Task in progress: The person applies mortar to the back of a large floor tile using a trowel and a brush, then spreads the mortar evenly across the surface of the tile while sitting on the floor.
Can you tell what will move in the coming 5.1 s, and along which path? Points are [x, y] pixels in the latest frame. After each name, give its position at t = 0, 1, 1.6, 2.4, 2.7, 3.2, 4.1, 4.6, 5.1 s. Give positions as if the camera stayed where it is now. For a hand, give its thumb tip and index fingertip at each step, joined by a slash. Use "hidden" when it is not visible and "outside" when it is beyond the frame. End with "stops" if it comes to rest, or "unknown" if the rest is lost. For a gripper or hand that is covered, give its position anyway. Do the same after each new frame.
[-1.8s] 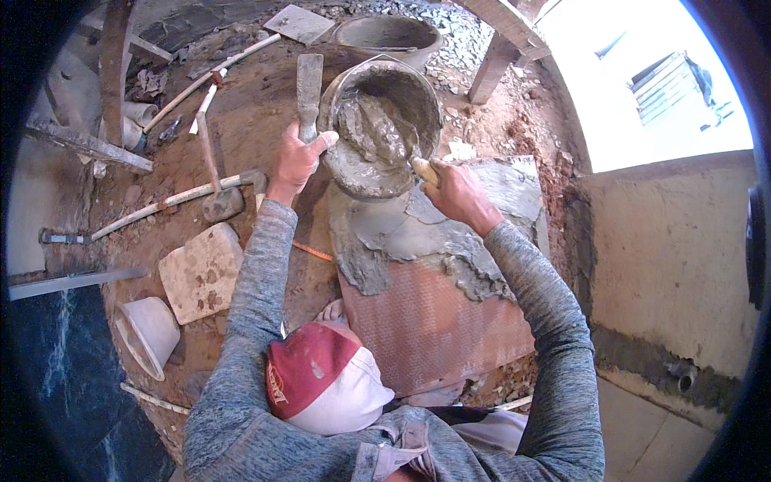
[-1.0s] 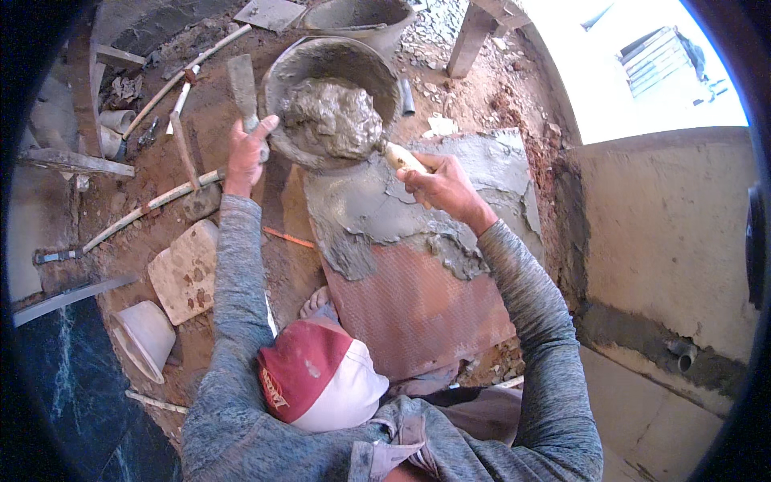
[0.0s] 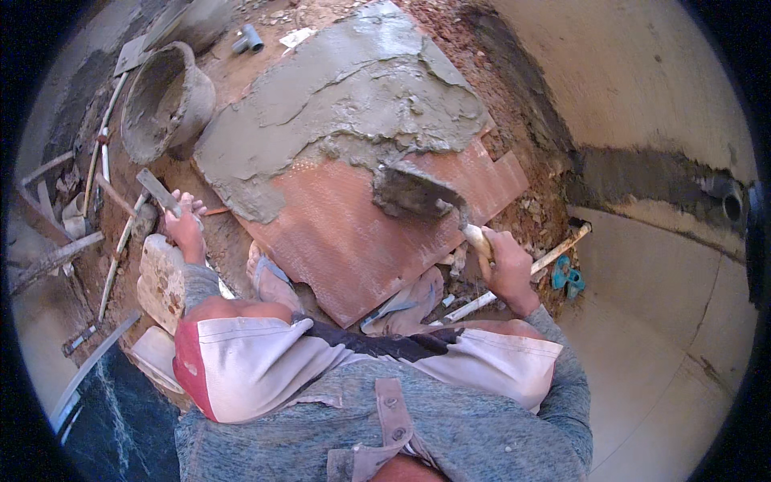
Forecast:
wooden-handled mason's trowel: [438, 202] [474, 186] [391, 244] [392, 240] [385, 259] [469, 220] [480, 218] [491, 218] [506, 209]
narrow metal scraper: [164, 196] [199, 147] [218, 140] [216, 225] [227, 217] [226, 215] [227, 211] [220, 213] [192, 164]
left hand: [185, 195]/[178, 190] [228, 163]/[220, 153] [246, 156]/[239, 145] [239, 226]/[235, 224] [246, 222]/[244, 222] [246, 221]/[244, 220] [243, 218]/[243, 217] [238, 222]/[237, 221] [210, 185]/[206, 184]
right hand: [480, 250]/[485, 227] [491, 225]/[493, 219] [425, 272]/[433, 262] [425, 265]/[428, 265] [421, 288]/[430, 272] [478, 262]/[494, 255] [487, 259]/[486, 261] [504, 255]/[502, 264] [517, 240]/[509, 250]

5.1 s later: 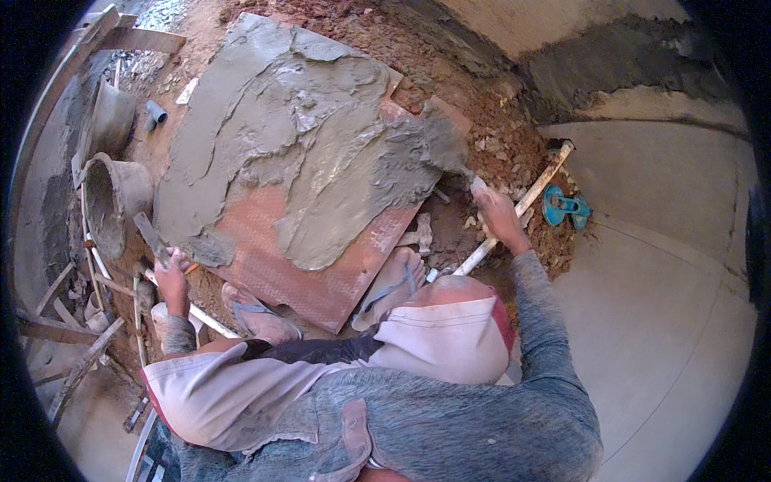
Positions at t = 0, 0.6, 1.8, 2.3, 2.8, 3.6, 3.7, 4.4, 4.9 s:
wooden-handled mason's trowel: [457, 160] [505, 164] [400, 212] [362, 134] [307, 194] [405, 138] [403, 142] [372, 94] [330, 78]
narrow metal scraper: [154, 241] [95, 208] [83, 215] [82, 210] [77, 214] [80, 223] stops
left hand: [175, 251]/[173, 251] [115, 214]/[115, 210] [103, 214]/[102, 212] [101, 214]/[99, 212] [97, 213]/[96, 212] [98, 222]/[97, 220] stops
right hand: [479, 191]/[479, 203] [518, 196]/[515, 208] [441, 234]/[452, 240] [387, 152]/[401, 167] [344, 209]/[368, 196] [417, 166]/[436, 177] [419, 171]/[436, 183] [391, 109]/[393, 127] [349, 84]/[360, 103]

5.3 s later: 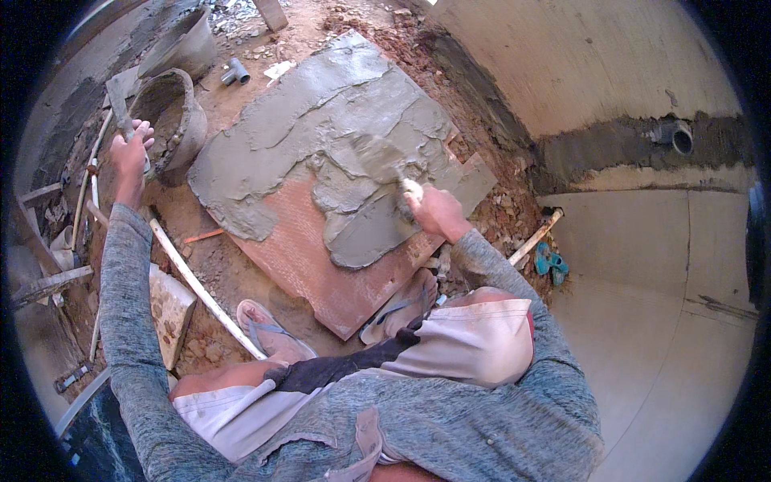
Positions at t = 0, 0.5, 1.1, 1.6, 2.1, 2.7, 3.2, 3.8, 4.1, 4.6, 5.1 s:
wooden-handled mason's trowel: [389, 167] [442, 170] [453, 173] [378, 258] [377, 237] [383, 289] [414, 271] [374, 151] [256, 104] [189, 108] [197, 119]
narrow metal scraper: [122, 112] [125, 108] [122, 113] [106, 125] [97, 132] [96, 156] [99, 153] [112, 171] [121, 159] [136, 134] [134, 137]
mortar bucket with wire handle: [166, 125] [166, 125] [166, 125] [166, 125] [166, 125] [166, 125] [166, 125] [166, 125] [178, 110] [199, 102] [194, 104]
left hand: [144, 123]/[141, 123] [146, 116]/[143, 116] [142, 120]/[140, 120] [131, 127]/[130, 127] [121, 139]/[119, 141] [114, 154]/[115, 157] [117, 153]/[116, 163] [130, 164]/[130, 169] [138, 151]/[137, 163] [155, 142]/[153, 142] [153, 145]/[153, 147]
right hand: [408, 198]/[426, 200] [448, 194]/[458, 205] [463, 195]/[463, 213] [417, 276]/[426, 281] [411, 257]/[422, 254] [418, 287]/[432, 287] [451, 285]/[456, 270] [439, 184]/[444, 166] [320, 118]/[328, 92] [214, 104]/[219, 98] [222, 116]/[215, 106]

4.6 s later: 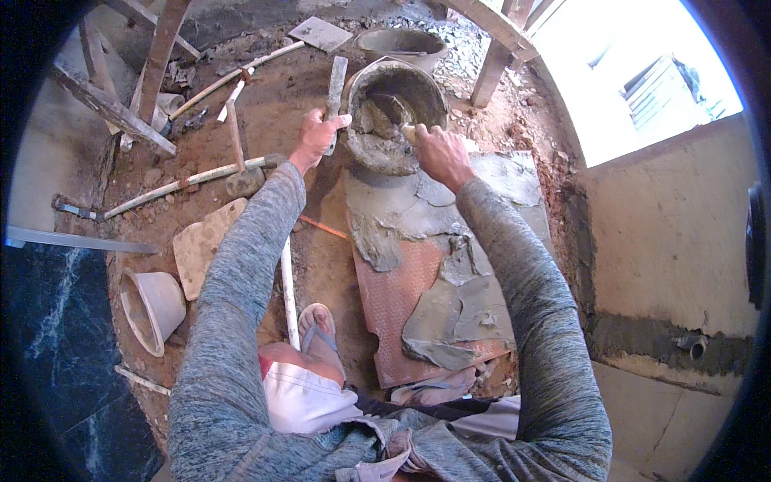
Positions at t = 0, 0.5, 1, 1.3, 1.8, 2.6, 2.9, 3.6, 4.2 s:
wooden-handled mason's trowel: [400, 122] [401, 136] [403, 154] [399, 150] [456, 193] [511, 332] [489, 351] [475, 358] [490, 344]
narrow metal scraper: [335, 95] [331, 95] [338, 97] [349, 96] [306, 100] [276, 114] [275, 112] [276, 115] [265, 112]
mortar bucket with wire handle: [394, 117] [392, 117] [396, 122] [402, 124] [376, 111] [361, 115] stops
left hand: [347, 118]/[341, 116] [343, 119]/[339, 120] [348, 122]/[343, 122] [360, 122]/[357, 120] [324, 119]/[320, 118] [287, 115]/[287, 113] [288, 116]/[288, 114] [290, 115]/[289, 113] [284, 114]/[282, 111]
right hand: [424, 138]/[428, 136] [424, 153]/[423, 140] [423, 176]/[428, 168] [421, 177]/[422, 177] [494, 240]/[489, 230] [514, 381]/[526, 366] [494, 385]/[507, 377] [478, 390]/[477, 387] [498, 375]/[500, 376]

